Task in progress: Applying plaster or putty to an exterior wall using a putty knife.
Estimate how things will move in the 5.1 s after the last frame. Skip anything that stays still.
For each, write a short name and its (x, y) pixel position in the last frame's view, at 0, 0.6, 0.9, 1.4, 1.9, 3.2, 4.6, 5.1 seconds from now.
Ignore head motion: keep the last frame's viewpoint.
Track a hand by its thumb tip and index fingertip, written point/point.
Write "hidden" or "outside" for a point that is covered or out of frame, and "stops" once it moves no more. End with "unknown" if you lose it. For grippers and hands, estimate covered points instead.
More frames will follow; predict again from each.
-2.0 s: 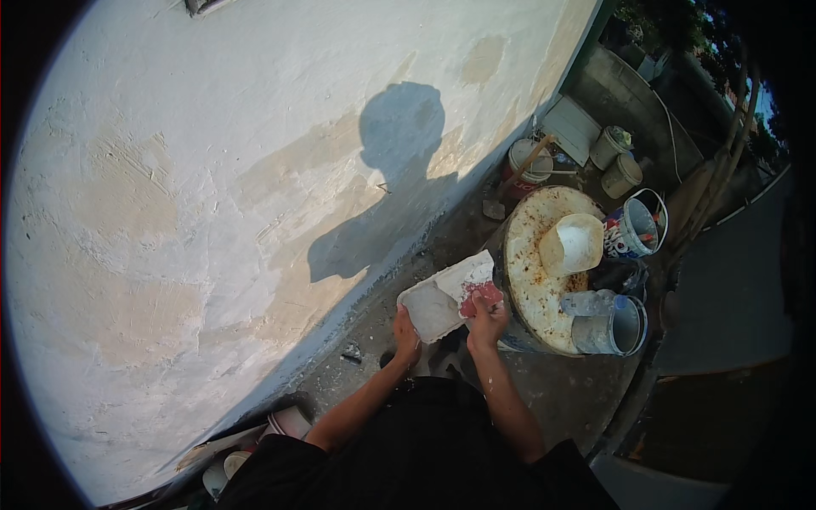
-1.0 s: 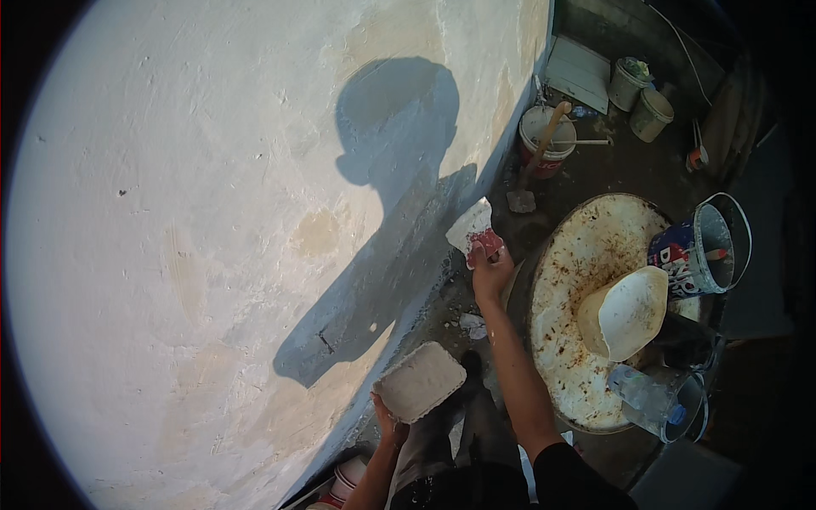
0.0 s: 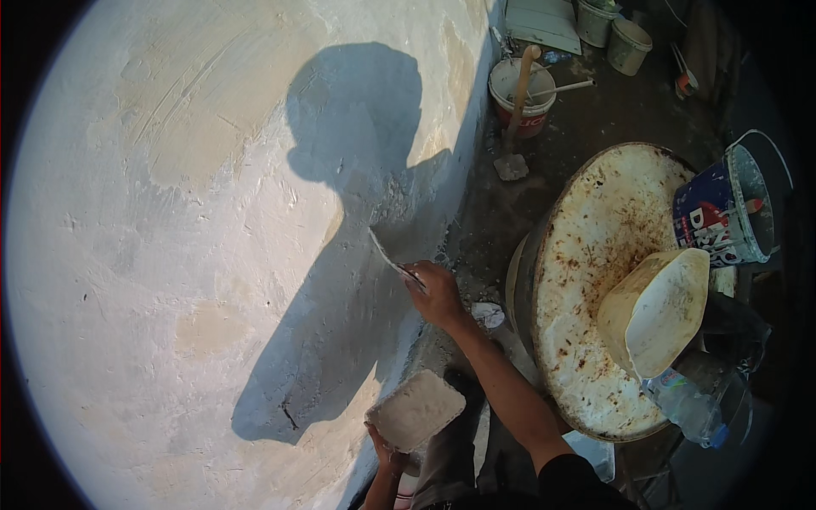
red-handled putty knife: (395, 263) (414, 194) (415, 207) (393, 239) (419, 252) (429, 169) (402, 199) (440, 177)
right hand: (404, 283)/(400, 273) (428, 207)/(426, 199) (424, 221)/(424, 211) (407, 260)/(401, 246) (428, 267)/(429, 258) (439, 175)/(441, 170) (414, 218)/(412, 211) (450, 190)/(449, 180)

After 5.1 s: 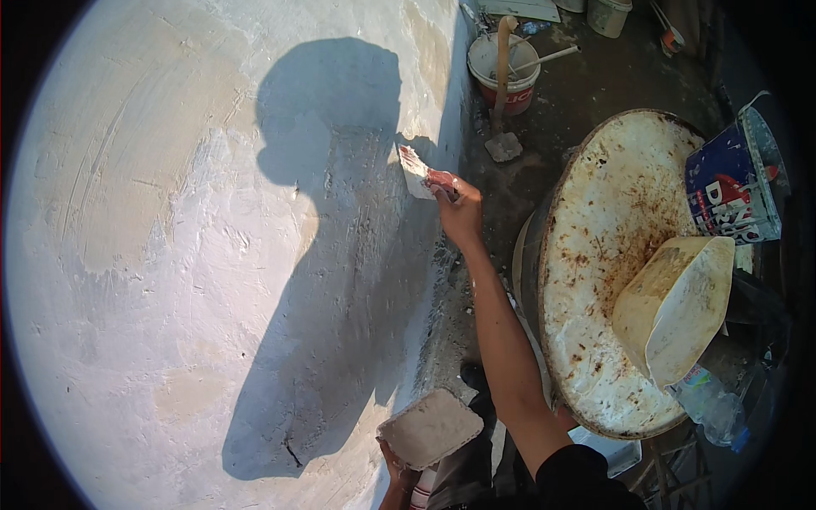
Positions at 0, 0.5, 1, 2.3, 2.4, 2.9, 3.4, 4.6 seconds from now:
red-handled putty knife: (421, 176) (396, 196) (352, 289) (484, 430) (478, 429) (456, 428) (451, 418) (369, 258)
rectangular plaster tray: (430, 428) (433, 434) (430, 434) (461, 392) (459, 393) (465, 391) (465, 392) (428, 410)
left hand: (377, 438)/(403, 420) (379, 443)/(404, 427) (381, 445)/(405, 426) (432, 415)/(424, 402) (431, 416)/(424, 402) (414, 418)/(433, 394) (411, 414)/(437, 391) (378, 424)/(401, 406)
right hand: (434, 189)/(431, 178) (409, 210)/(405, 199) (379, 313)/(366, 300) (491, 424)/(493, 414) (486, 423)/(485, 414) (462, 422)/(463, 413) (460, 409)/(456, 402) (379, 280)/(375, 267)

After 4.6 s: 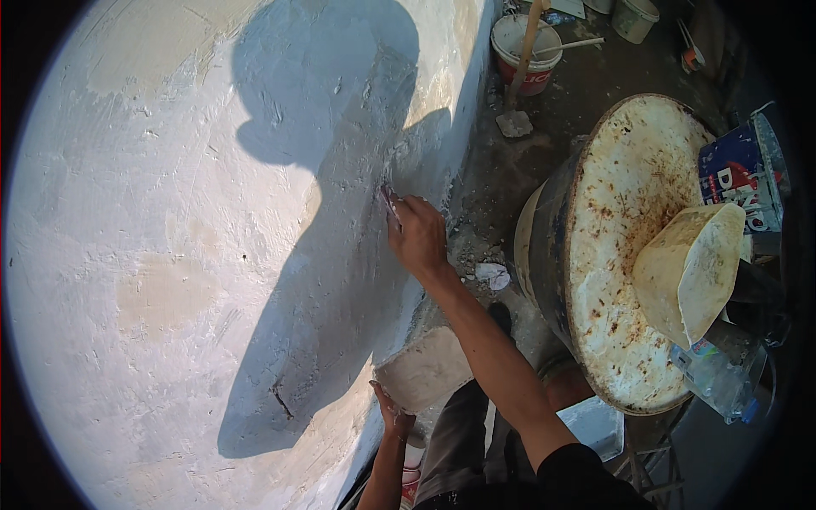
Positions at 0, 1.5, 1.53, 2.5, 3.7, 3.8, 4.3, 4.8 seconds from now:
red-handled putty knife: (388, 191) (367, 226) (367, 227) (377, 256) (487, 376) (481, 377) (462, 382) (449, 368)
rectangular plaster tray: (425, 371) hidden hidden (430, 378) (463, 348) (459, 349) (462, 345) (466, 347)
right hand: (395, 216)/(393, 201) (384, 257)/(381, 245) (386, 261)/(383, 249) (406, 284)/(395, 269) (495, 365)/(502, 358) (488, 367)/(497, 359) (468, 373)/(472, 362) (460, 355)/(459, 349)

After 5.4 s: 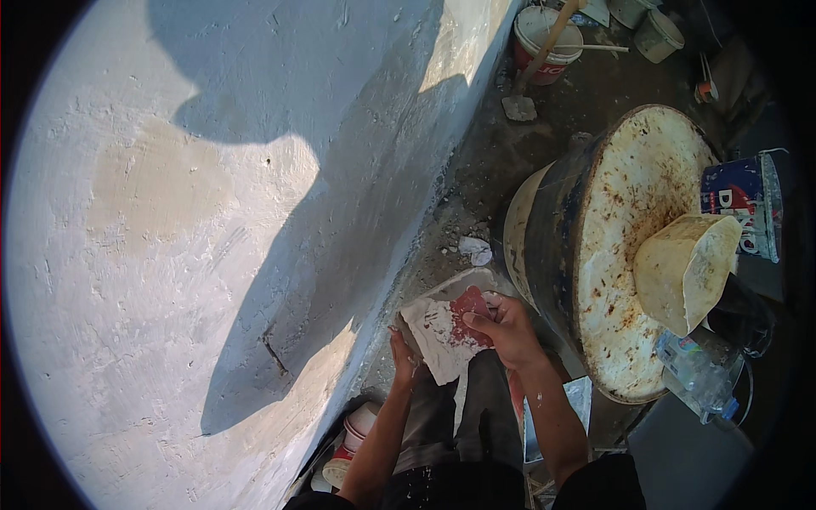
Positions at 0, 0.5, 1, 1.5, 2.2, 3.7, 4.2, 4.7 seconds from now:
red-handled putty knife: (447, 329) (463, 128) (422, 183) (437, 119) (383, 178) (369, 102) (416, 106) (343, 72)
rectangular plaster tray: (450, 309) (431, 320) (413, 330) (413, 337) stops
right hand: (467, 315)/(464, 301) (459, 153)/(462, 137) (432, 198)/(432, 181) (443, 136)/(444, 127) (399, 213)/(400, 196) (409, 88)/(406, 71) (440, 93)/(441, 87) (356, 123)/(345, 100)

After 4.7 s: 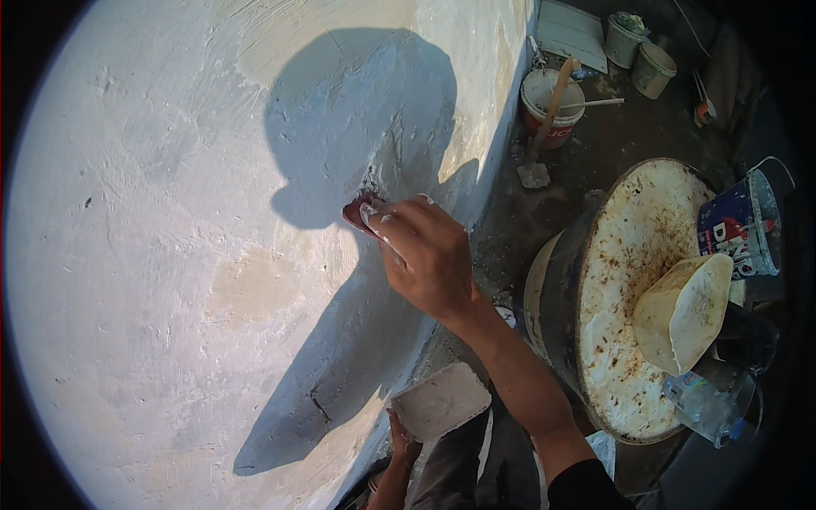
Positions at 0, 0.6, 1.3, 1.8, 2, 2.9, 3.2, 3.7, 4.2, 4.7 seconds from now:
red-handled putty knife: (372, 191) (480, 151) (365, 235) (405, 324) (485, 361) (519, 390) (512, 398) (486, 407) (475, 400) (472, 388)
rectangular plaster tray: (440, 402) (439, 397) (434, 404) (429, 405) (436, 389) (468, 378) (474, 377) (473, 372) (475, 370) (480, 373)
left hand: (385, 408)/(409, 394) (386, 404)/(409, 391) (384, 410)/(405, 396) (383, 406)/(406, 392) (385, 396)/(404, 380) (442, 402)/(414, 387) (432, 400)/(424, 384) (448, 407)/(421, 384) (418, 391)/(435, 374) (424, 390)/(447, 374)
right hand: (385, 232)/(376, 215) (496, 174)/(500, 161) (398, 271)/(386, 253) (428, 348)/(427, 336) (505, 364)/(503, 356) (529, 379)/(533, 369) (522, 383)/(527, 379) (493, 396)/(496, 387) (481, 391)/(482, 383) (485, 378)/(482, 369)

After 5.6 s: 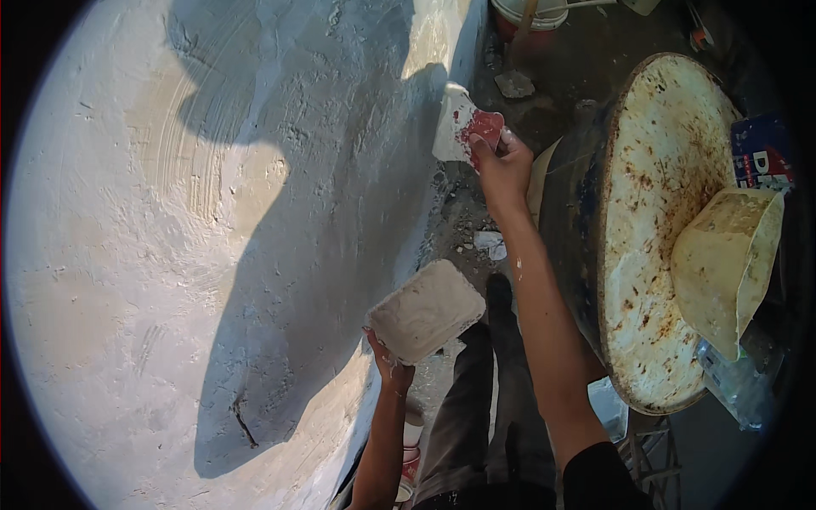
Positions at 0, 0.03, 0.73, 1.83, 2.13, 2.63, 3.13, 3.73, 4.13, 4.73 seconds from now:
red-handled putty knife: (463, 127) (464, 121) (424, 144) (409, 91) (443, 87) (388, 128) (475, 100) (473, 191) (510, 331) (497, 348)
rectangular plaster tray: (426, 311) (427, 313) (425, 320) (425, 329) (425, 329) (427, 333) (428, 336) (430, 318) (455, 297) (471, 314)
left hand: (375, 330)/(384, 310) (381, 332)/(384, 312) (364, 335)/(385, 317) (364, 343)/(387, 325) (364, 344)/(388, 325) (367, 346)/(394, 331) (365, 351)/(390, 334) (370, 336)/(393, 318) (397, 321)/(412, 301) (447, 341)/(413, 320)
right hand: (476, 144)/(477, 136) (473, 136)/(475, 129) (440, 163)/(433, 149) (413, 102)/(413, 96) (449, 103)/(450, 89) (398, 148)/(397, 134) (473, 108)/(474, 101) (485, 203)/(486, 188) (527, 326)/(526, 318) (508, 335)/(508, 328)

